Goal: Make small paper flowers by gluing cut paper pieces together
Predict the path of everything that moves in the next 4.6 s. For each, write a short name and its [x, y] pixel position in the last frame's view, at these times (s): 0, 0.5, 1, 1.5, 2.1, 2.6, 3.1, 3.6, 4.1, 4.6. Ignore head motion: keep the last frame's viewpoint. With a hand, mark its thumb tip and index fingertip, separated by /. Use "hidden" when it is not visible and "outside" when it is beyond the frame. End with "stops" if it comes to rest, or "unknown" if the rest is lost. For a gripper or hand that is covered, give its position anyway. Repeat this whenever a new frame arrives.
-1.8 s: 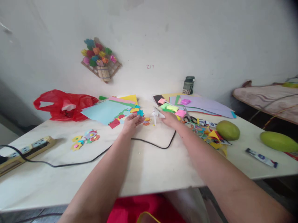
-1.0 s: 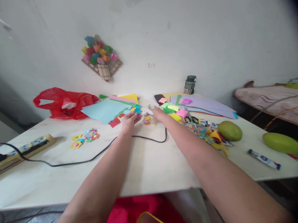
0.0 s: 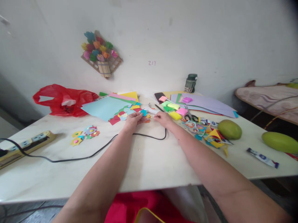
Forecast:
blue paper flower: [144, 113] [149, 116] stops
left hand: [144, 114]/[142, 114] [149, 117]/[148, 118] [149, 118]/[149, 118] [150, 118]/[149, 118] [149, 118]/[149, 118] [149, 117]/[147, 118] [148, 117]/[147, 116] [149, 118]/[149, 118] stops
right hand: [153, 118]/[154, 119] [152, 112]/[152, 114] [150, 114]/[152, 115] [149, 114]/[152, 115] [148, 113]/[151, 115] [151, 112]/[151, 114] [152, 114]/[150, 113] [151, 116]/[148, 115] [150, 117]/[150, 116] [152, 114]/[152, 113]

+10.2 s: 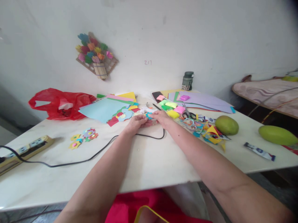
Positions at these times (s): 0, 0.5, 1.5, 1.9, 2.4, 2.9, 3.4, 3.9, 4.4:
left hand: [149, 119]/[147, 120] [149, 118]/[147, 118] [147, 116]/[146, 119] [146, 114]/[147, 118] [148, 116]/[147, 119] [145, 113]/[147, 117] [146, 113]/[146, 117] [145, 111]/[146, 115] [145, 112]/[147, 113]
right hand: [147, 115]/[151, 116] [148, 114]/[150, 116] [148, 115]/[150, 118] [147, 115]/[150, 118] [148, 116]/[149, 119] [148, 115]/[149, 118] [146, 116]/[148, 117] [147, 115]/[146, 112] [147, 114]/[146, 112]

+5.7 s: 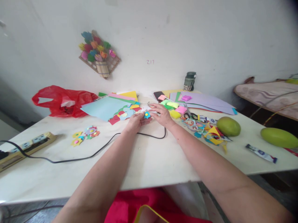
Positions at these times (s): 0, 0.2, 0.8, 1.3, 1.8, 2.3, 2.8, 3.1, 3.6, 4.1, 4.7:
left hand: [146, 112]/[147, 114] [146, 113]/[147, 115] [147, 114]/[149, 114] [147, 116]/[147, 110] [148, 116]/[147, 109] [149, 113]/[147, 109] [151, 115]/[150, 118] [152, 116]/[150, 119] [151, 115]/[149, 118] [148, 112]/[149, 116] [148, 111]/[148, 115]
right hand: [150, 113]/[148, 111] [149, 115]/[147, 113] [149, 117]/[148, 116] [149, 117]/[147, 116] [149, 117]/[147, 116] [150, 111]/[152, 116] [150, 113]/[152, 117] [150, 113]/[151, 116] [150, 113]/[151, 116] [149, 112]/[150, 115] [148, 116]/[147, 113]

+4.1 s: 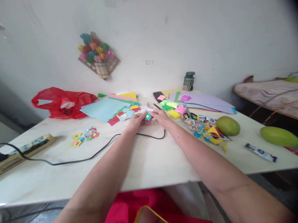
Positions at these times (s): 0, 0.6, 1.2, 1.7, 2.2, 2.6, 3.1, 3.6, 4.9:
blue paper flower: [148, 116] [148, 115] [147, 115] [147, 115] [148, 116] [148, 117] [148, 116] [147, 117] [114, 118]
left hand: [147, 112]/[149, 117] [147, 111]/[147, 116] [147, 112]/[148, 115] [146, 111]/[147, 114] [147, 112]/[147, 116] [150, 114]/[148, 117] [150, 114]/[149, 118] [150, 114]/[150, 117] [119, 116]/[117, 119]
right hand: [149, 112]/[149, 116] [147, 117]/[146, 114] [147, 115]/[145, 114] [149, 111]/[149, 114] [149, 113]/[150, 116] [149, 113]/[149, 116] [149, 114]/[149, 116] [149, 115]/[149, 117] [144, 122]/[143, 122]

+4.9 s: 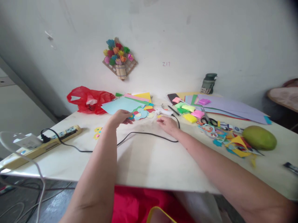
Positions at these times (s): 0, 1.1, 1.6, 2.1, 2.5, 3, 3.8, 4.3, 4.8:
blue paper flower: [131, 116] hidden [118, 126] stops
left hand: [136, 115]/[133, 117] [140, 104]/[139, 109] [157, 116]/[158, 118] [154, 116]/[155, 117] [152, 115]/[153, 118] [160, 121]/[156, 121] [154, 119]/[156, 113] [154, 118]/[155, 114] [154, 120]/[157, 116]
right hand: [158, 122]/[157, 122] [165, 116]/[165, 117] [163, 119]/[162, 120] [164, 119]/[163, 119] [166, 119]/[165, 119] [165, 119]/[164, 120] [160, 122]/[160, 121] [160, 120]/[160, 122] [162, 118]/[162, 120]

